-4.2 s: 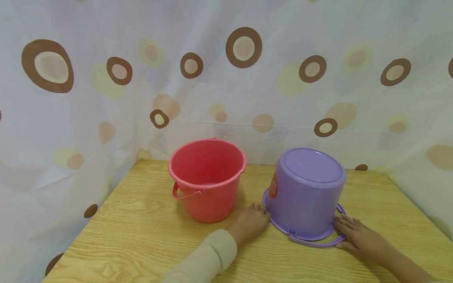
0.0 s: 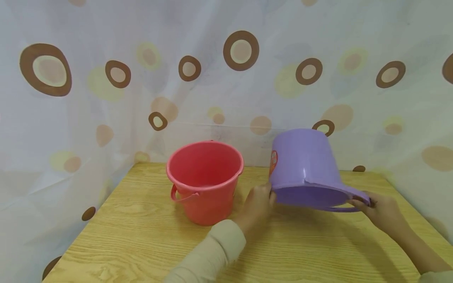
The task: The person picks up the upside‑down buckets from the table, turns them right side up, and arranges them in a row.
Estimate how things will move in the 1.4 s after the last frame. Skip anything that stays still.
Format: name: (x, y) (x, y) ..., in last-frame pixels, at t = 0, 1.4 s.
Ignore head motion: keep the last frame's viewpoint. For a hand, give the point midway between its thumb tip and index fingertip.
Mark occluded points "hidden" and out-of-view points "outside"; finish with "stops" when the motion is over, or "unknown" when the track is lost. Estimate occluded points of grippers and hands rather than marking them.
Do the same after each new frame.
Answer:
purple plastic bucket: (306, 171) (312, 192)
left hand: (276, 192) (274, 180)
right hand: (350, 199) (357, 184)

